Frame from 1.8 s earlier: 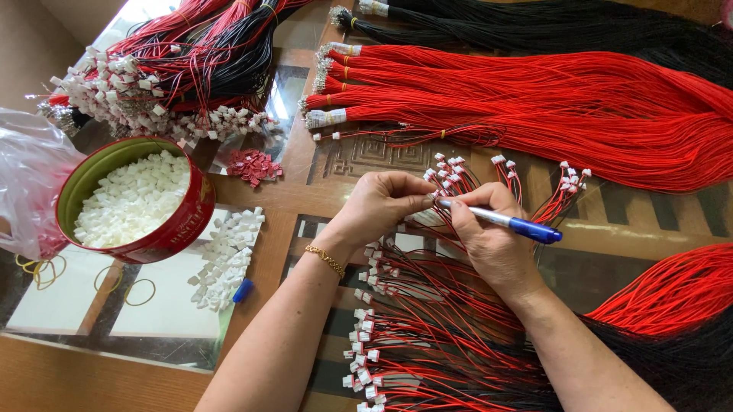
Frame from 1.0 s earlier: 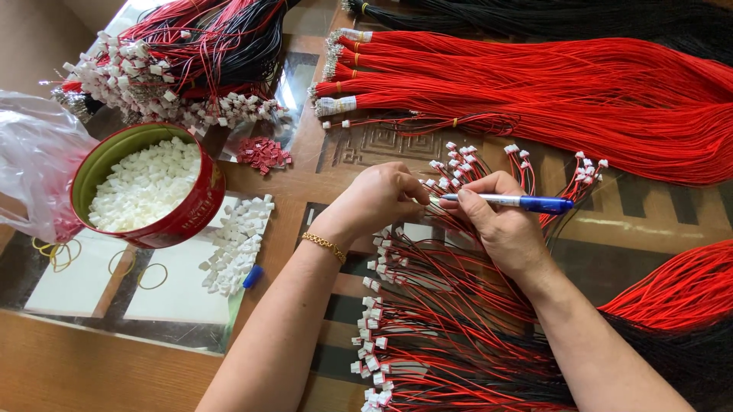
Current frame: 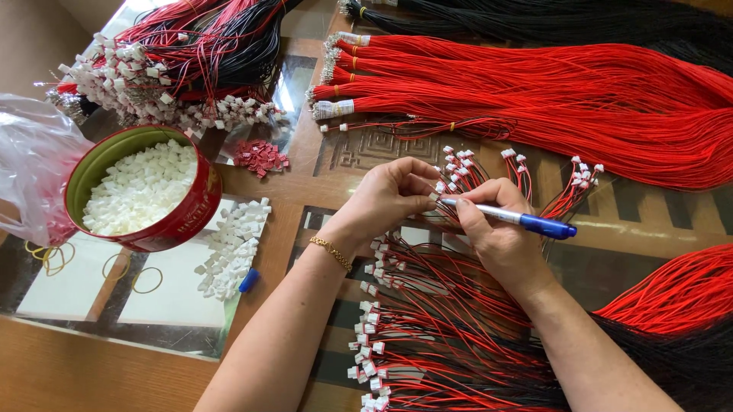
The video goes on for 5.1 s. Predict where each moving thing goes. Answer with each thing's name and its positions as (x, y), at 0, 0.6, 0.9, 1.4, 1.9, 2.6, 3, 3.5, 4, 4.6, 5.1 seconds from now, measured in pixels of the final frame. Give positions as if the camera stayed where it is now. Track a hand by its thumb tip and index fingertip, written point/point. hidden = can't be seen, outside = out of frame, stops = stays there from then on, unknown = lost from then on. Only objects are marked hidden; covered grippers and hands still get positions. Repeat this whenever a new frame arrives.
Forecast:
blue and white pen: (511, 216) (507, 215) (507, 215) (506, 216) (516, 219) (505, 205) (514, 213) (507, 216) (507, 217) (517, 221) (497, 207)
left hand: (437, 209)/(437, 176) (439, 208)/(436, 176) (440, 210)/(437, 175) (441, 209)/(437, 175) (439, 207)/(437, 176) (419, 209)/(417, 207) (440, 202)/(439, 173) (438, 198)/(432, 162) (439, 199)/(432, 163) (439, 200)/(433, 160) (406, 239)/(406, 226)
right hand: (460, 204)/(465, 204) (455, 201)/(463, 201) (458, 202)/(465, 203) (458, 201)/(465, 202) (459, 200)/(466, 202) (452, 198)/(458, 195) (457, 199)/(465, 199) (456, 203)/(463, 202) (459, 202)/(465, 201) (459, 199)/(466, 201) (446, 202)/(450, 200)

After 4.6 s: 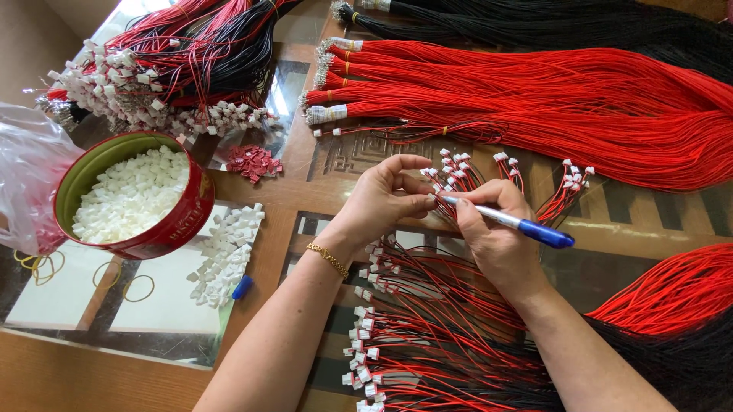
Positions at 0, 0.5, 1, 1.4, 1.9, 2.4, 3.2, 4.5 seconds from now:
blue and white pen: (510, 221) (490, 207) (506, 201) (519, 209) (510, 216) (507, 217) (497, 213) (510, 217)
left hand: (433, 201)/(426, 161) (400, 240)/(401, 228) (406, 228)/(413, 225) (427, 187)/(435, 178) (431, 190)/(436, 183) (435, 194)/(437, 185) (404, 211)/(403, 203) (431, 195)/(434, 183)
right hand: (452, 200)/(460, 202) (439, 203)/(444, 201) (460, 191)/(466, 190) (469, 195)/(479, 193) (460, 202)/(469, 201) (459, 201)/(465, 200) (437, 209)/(443, 207) (454, 202)/(464, 202)

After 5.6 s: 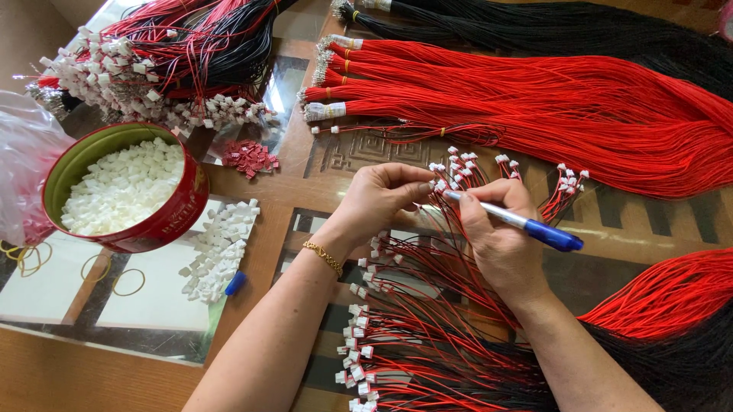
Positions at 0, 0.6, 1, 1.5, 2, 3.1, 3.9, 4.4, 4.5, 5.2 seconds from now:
blue and white pen: (514, 220) (510, 203) (514, 194) (514, 193) (519, 194) (526, 215) (527, 215) (528, 225) (514, 221) (532, 208)
small bunch of red and black wires with white connectors: (463, 176) (467, 181) (476, 174) (483, 173) (488, 173) (477, 172) (478, 172) (477, 174) (469, 175) (469, 177)
red and black wire with white connector: hidden hidden hidden (433, 226) (429, 221) (457, 191) (459, 194) (451, 190) hidden hidden
left hand: (430, 192)/(428, 180) (415, 233)/(406, 226) (397, 253)/(396, 250) (414, 297)/(399, 299) (417, 223)/(411, 215) (443, 185)/(451, 170) (446, 188)/(453, 171) (438, 185)/(443, 169) (430, 183)/(435, 164) (443, 195)/(444, 179)
right hand: (465, 200)/(471, 201) (462, 193)/(466, 192) (470, 184)/(476, 185) (471, 185)/(475, 186) (476, 185)/(479, 184) (479, 191)/(488, 194) (479, 190)/(486, 194) (479, 191)/(485, 196) (452, 202)/(459, 202) (482, 190)/(490, 190)

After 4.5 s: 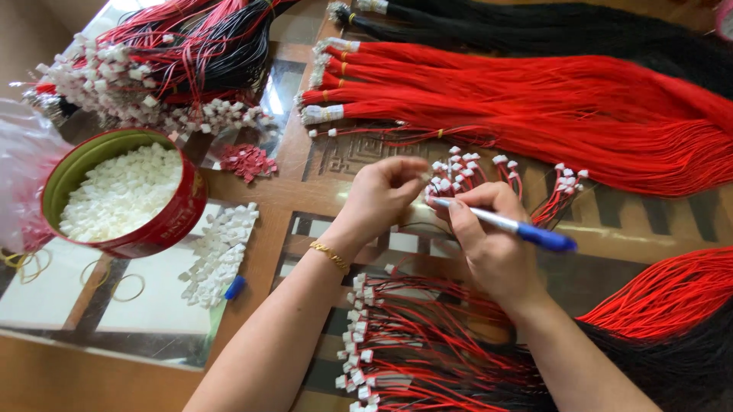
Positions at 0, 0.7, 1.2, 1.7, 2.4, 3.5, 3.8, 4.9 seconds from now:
blue and white pen: (505, 224) (524, 210) (517, 215) (514, 214) (524, 221) (514, 201) (529, 200) (515, 213)
small bunch of red and black wires with white connectors: (459, 179) (460, 180) (463, 177) (462, 176) (451, 180) (478, 181) (473, 178) (465, 176)
left hand: (421, 187)/(426, 167) (433, 199)/(435, 182) (437, 193)/(437, 179) (437, 194)/(436, 179) (427, 196)/(426, 177) (418, 254)/(425, 250) (441, 204)/(449, 189) (440, 198)/(437, 184)
right hand: (442, 206)/(449, 205) (473, 193)/(481, 193) (461, 197)/(469, 196) (461, 196)/(467, 197) (473, 195)/(479, 202) (468, 193)/(472, 191) (483, 183)/(488, 183) (462, 200)/(469, 198)

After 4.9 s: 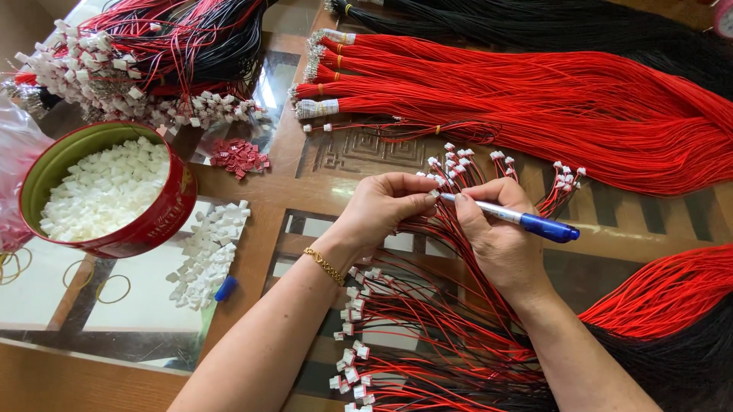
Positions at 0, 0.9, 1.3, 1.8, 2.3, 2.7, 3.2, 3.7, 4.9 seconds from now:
blue and white pen: (511, 215) (494, 214) (499, 209) (504, 211) (500, 211) (495, 211) (509, 208) (504, 199) (501, 230)
red and black wire with white connector: hidden hidden hidden hidden hidden hidden (403, 229) (398, 237) (429, 210)
left hand: (434, 199)/(431, 184) (407, 181)/(418, 171) (392, 253)/(391, 229) (391, 249)/(390, 238) (379, 283)/(373, 274) (387, 231)/(386, 222) (390, 230)/(392, 222) (383, 243)/(379, 235) (415, 204)/(418, 190)
right hand: (456, 201)/(463, 199) (446, 203)/(448, 201) (451, 198)/(455, 199) (457, 196)/(461, 197) (455, 195)/(460, 197) (448, 196)/(451, 197) (465, 191)/(464, 191) (458, 183)/(461, 184) (452, 202)/(460, 205)

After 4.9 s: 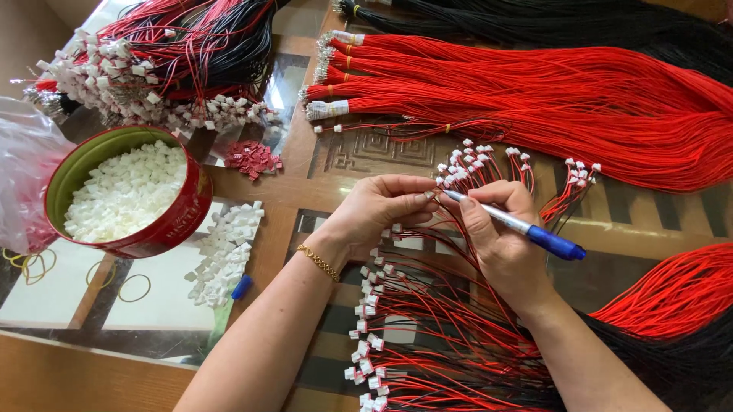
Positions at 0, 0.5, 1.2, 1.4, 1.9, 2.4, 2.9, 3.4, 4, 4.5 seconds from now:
blue and white pen: (514, 224) (512, 224) (509, 225) (509, 226) (518, 230) (498, 206) (509, 201) (518, 194) stops
small bunch of red and black wires with white connectors: (474, 172) (474, 172) (474, 172) (474, 172) (473, 174) (464, 170) (466, 169) (474, 165) (479, 165) (488, 163)
left hand: (427, 199)/(430, 185) (430, 200)/(430, 188) (433, 202)/(433, 192) (435, 202)/(434, 192) (432, 199)/(430, 189) (403, 216)/(397, 209) (407, 217)/(413, 208) (403, 231)/(409, 220) (415, 238)/(411, 234) (419, 207)/(394, 229)
right hand: (465, 197)/(473, 199) (457, 206)/(466, 205) (458, 206)/(465, 206) (456, 209)/(463, 207) (451, 201)/(457, 206) (450, 194)/(454, 193) (459, 184)/(463, 186) (474, 175)/(476, 177) stops

